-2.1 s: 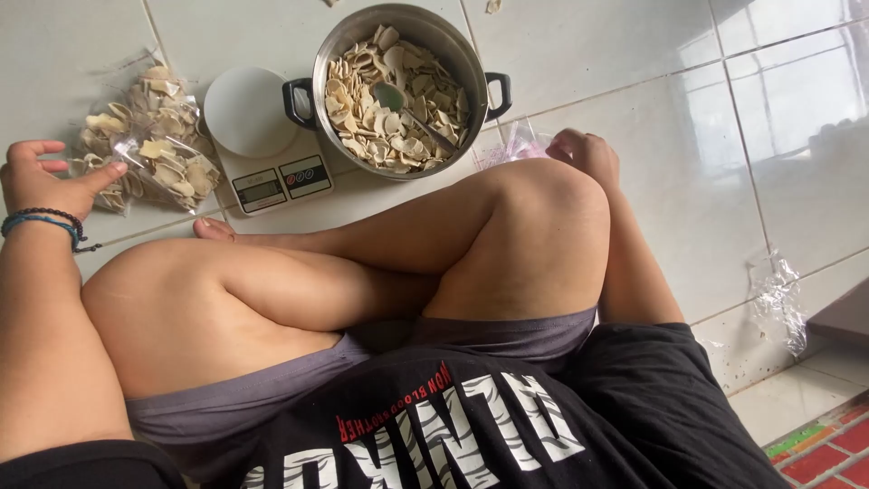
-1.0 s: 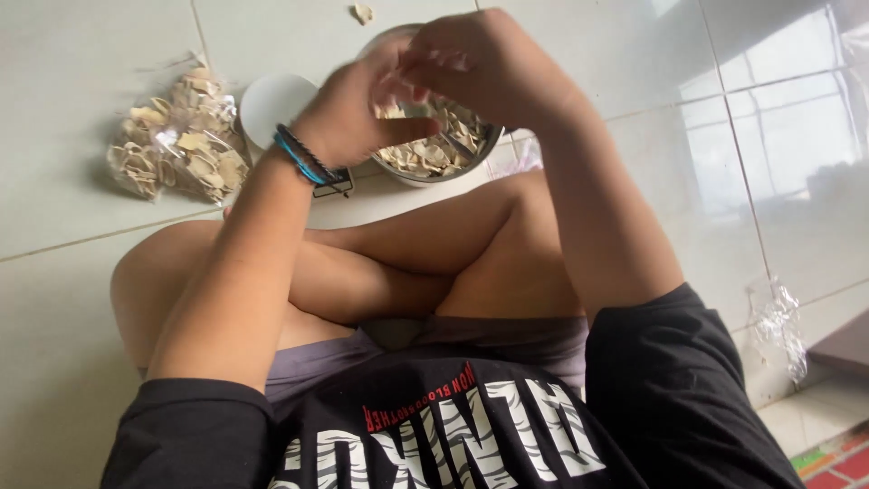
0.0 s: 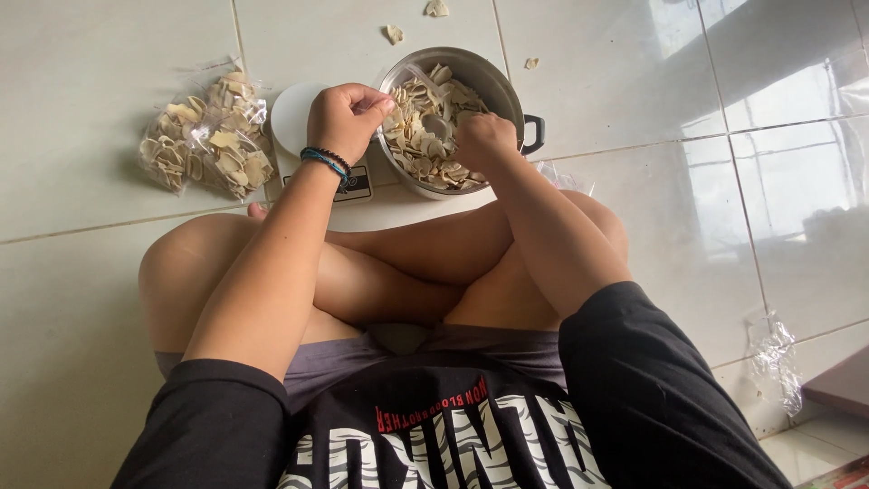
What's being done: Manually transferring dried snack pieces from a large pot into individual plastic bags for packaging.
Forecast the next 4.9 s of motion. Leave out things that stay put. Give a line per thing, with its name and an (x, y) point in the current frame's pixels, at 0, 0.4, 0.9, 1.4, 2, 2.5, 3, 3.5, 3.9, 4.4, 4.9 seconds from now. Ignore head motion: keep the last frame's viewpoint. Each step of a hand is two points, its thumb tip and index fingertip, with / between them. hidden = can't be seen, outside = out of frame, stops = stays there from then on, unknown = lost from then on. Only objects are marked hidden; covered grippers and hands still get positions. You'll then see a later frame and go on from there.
small clear plastic bag: (407, 90) (411, 87) (432, 103) (405, 93) (398, 87) (382, 88) (348, 75) (361, 85) (365, 95) (388, 102) (397, 83)
metal spoon: (441, 129) (465, 66) (442, 115) (437, 96) (427, 105) (398, 88) (469, 115) (438, 144) (450, 136) (450, 106) (434, 54)
left hand: (389, 103)/(389, 108) (391, 102)/(388, 105) (418, 125)/(407, 127) (366, 66)/(383, 65) (405, 58)/(385, 33) (349, 61)/(363, 73) (303, 62)/(332, 72) (320, 73)/(342, 82) (326, 78)/(336, 95) (365, 78)/(370, 87) (355, 69)/(382, 70)
right hand: (477, 150)/(471, 153) (500, 77)/(498, 81) (489, 109)/(479, 110) (477, 109)/(453, 103) (435, 122)/(434, 98) (442, 114)/(444, 74) (495, 118)/(484, 122) (474, 140)/(462, 140) (485, 132)/(475, 132) (497, 110)/(479, 109) (484, 68)/(477, 62)

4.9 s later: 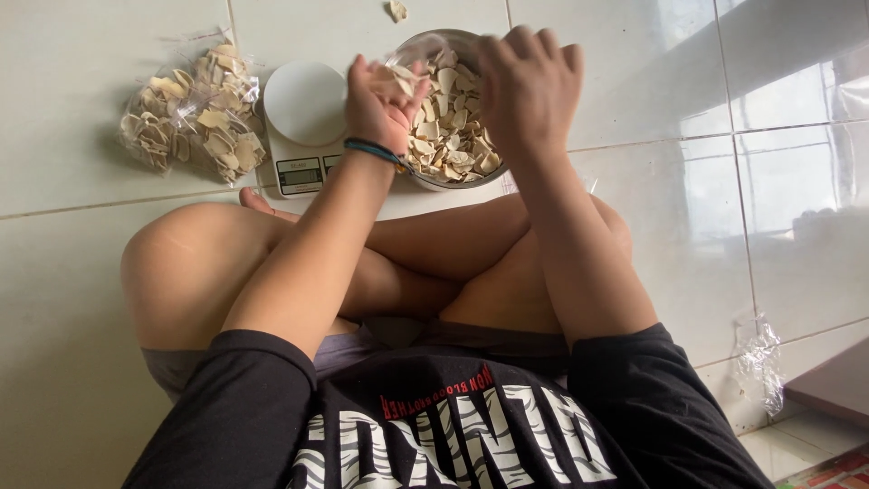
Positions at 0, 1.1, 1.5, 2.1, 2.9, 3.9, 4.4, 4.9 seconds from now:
small clear plastic bag: (399, 73) (342, 81) (318, 81) (330, 75) (376, 80) (326, 69) (317, 76) (321, 81)
metal spoon: (441, 45) (453, 120) (455, 123) (434, 125) (458, 91) (457, 86) (462, 84) (455, 110)
left hand: (358, 57)/(384, 59) (310, 76)/(328, 74) (284, 78)/(300, 69) (294, 68)/(310, 58) (339, 67)/(351, 62) (292, 74)/(317, 53) (291, 78)/(308, 66) (291, 81)/(310, 71)
right hand: (492, 61)/(485, 55) (492, 118)/(468, 122) (504, 126)/(481, 135) (465, 128)/(447, 129) (503, 101)/(484, 103) (486, 96)/(484, 84) (487, 104)/(482, 95) (491, 114)/(474, 116)

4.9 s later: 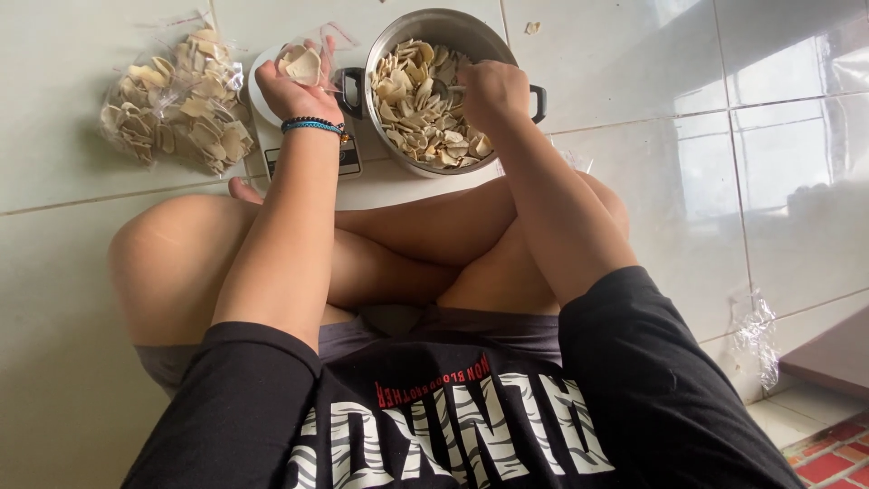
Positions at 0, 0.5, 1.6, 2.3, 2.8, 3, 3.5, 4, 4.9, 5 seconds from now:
small clear plastic bag: (304, 61) (306, 60) (394, 65) (422, 68) (398, 53) (387, 47) (428, 47) (419, 54) (356, 22) (355, 25)
metal spoon: (447, 88) (436, 105) (481, 77) (458, 70) (438, 11) (441, 4) (459, 10) (475, 34) (462, 77) (451, 69)
left hand: (273, 61)/(292, 51) (276, 61)/(294, 51) (345, 54)/(362, 57) (375, 62)/(408, 57) (363, 39)/(398, 34) (354, 36)/(403, 24) (437, 68)/(458, 45) (405, 45)/(419, 39) (354, 14)/outside (351, 15)/outside
right hand: (484, 91)/(466, 95) (460, 102)/(449, 108) (524, 81)/(517, 92) (508, 65)/(507, 75) (497, 16)/(493, 23) (514, 9)/(500, 14) (531, 34)/(514, 32) (543, 48)/(533, 50) (505, 80)/(494, 77) (485, 82)/(481, 80)

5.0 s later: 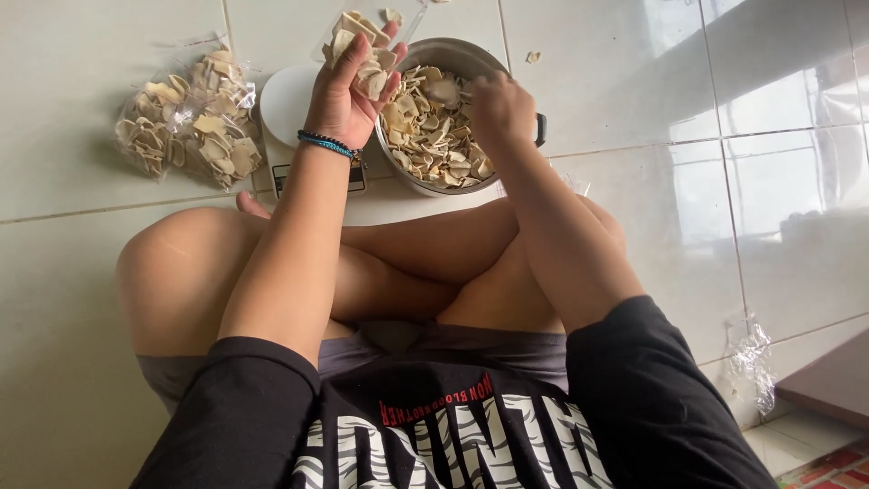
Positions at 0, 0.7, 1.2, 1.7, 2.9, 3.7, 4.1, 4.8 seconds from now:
small clear plastic bag: (365, 49) (353, 67) (349, 75) (357, 77) (413, 82) (439, 83) (419, 88) (295, 89)
metal spoon: (454, 91) (441, 109) (447, 114) (436, 133) (465, 46) (471, 42) (442, 56) (459, 53)
left hand: (362, 40)/(368, 25) (347, 48)/(350, 50) (350, 56)/(352, 55) (353, 58)/(356, 56) (406, 83)/(413, 61) (420, 86)/(424, 57) (405, 59)/(411, 65) (268, 75)/(280, 75)
right hand: (486, 104)/(481, 102) (478, 130)/(463, 115) (480, 122)/(462, 122) (477, 131)/(453, 137) (524, 69)/(513, 62) (464, 73)/(478, 86) (454, 82)/(455, 91) (470, 77)/(473, 79)

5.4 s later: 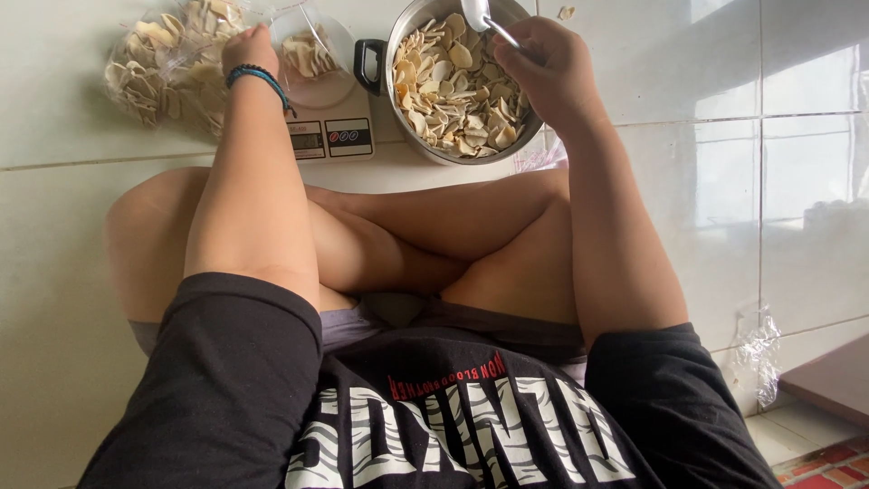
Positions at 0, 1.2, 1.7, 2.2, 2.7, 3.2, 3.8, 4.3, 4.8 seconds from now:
small clear plastic bag: (306, 52) (321, 48) (321, 12) (377, 23) (440, 65) (397, 23) (302, 50) stops
metal spoon: (486, 20) (478, 77) (478, 106) (484, 83) (497, 34) (536, 2) (526, 10) stops
left hand: (259, 30)/(263, 31) (304, 39)/(293, 43) outside (392, 51)/(372, 12) (441, 112)/(445, 50) outside (279, 38)/(280, 49) (272, 36)/(260, 37) (262, 40)/(256, 42)
right hand: (497, 48)/(502, 51) (538, 89)/(504, 77) (516, 102)/(489, 102) (535, 89)/(508, 86) (560, 57)/(547, 45) (594, 35)/(577, 16) (585, 46)/(565, 31) stops

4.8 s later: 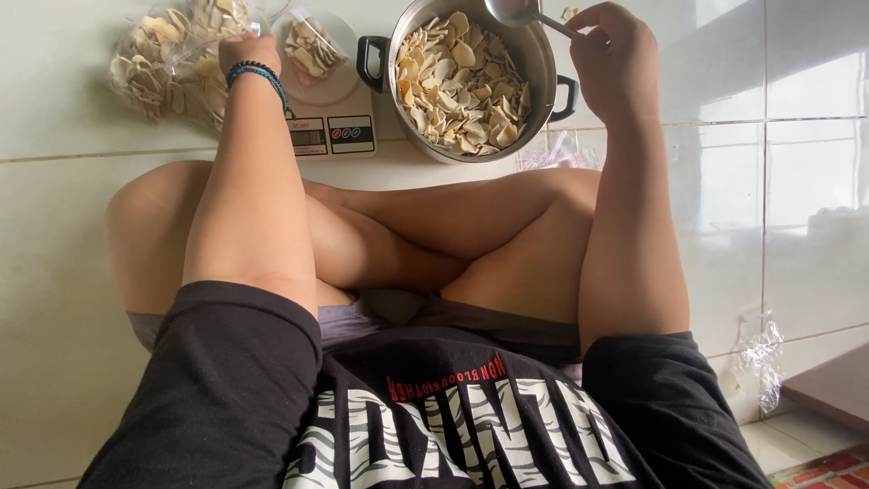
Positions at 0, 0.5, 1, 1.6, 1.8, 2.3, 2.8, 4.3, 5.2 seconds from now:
small clear plastic bag: (308, 48) (311, 50) outside (135, 101) (150, 150) (190, 117) (184, 110) (177, 59) (179, 37)
metal spoon: (530, 14) (529, 18) (526, 16) (514, 31) (510, 35) (505, 43) (502, 45) (498, 47) (509, 66)
left hand: (267, 38)/(262, 40) (288, 47)/(283, 49) outside (93, 107)/(83, 106) (115, 150)/(111, 144) (150, 111)/(147, 113) (143, 101)/(123, 94) (184, 81)/(204, 66) (194, 39)/(213, 19)
right hand: (592, 49)/(569, 34) (590, 53)/(566, 42) (586, 53)/(565, 42) (572, 63)/(554, 51) (568, 65)/(549, 53) (561, 68)/(544, 58) (555, 67)/(541, 60) (557, 71)/(539, 62) (561, 79)/(548, 71)

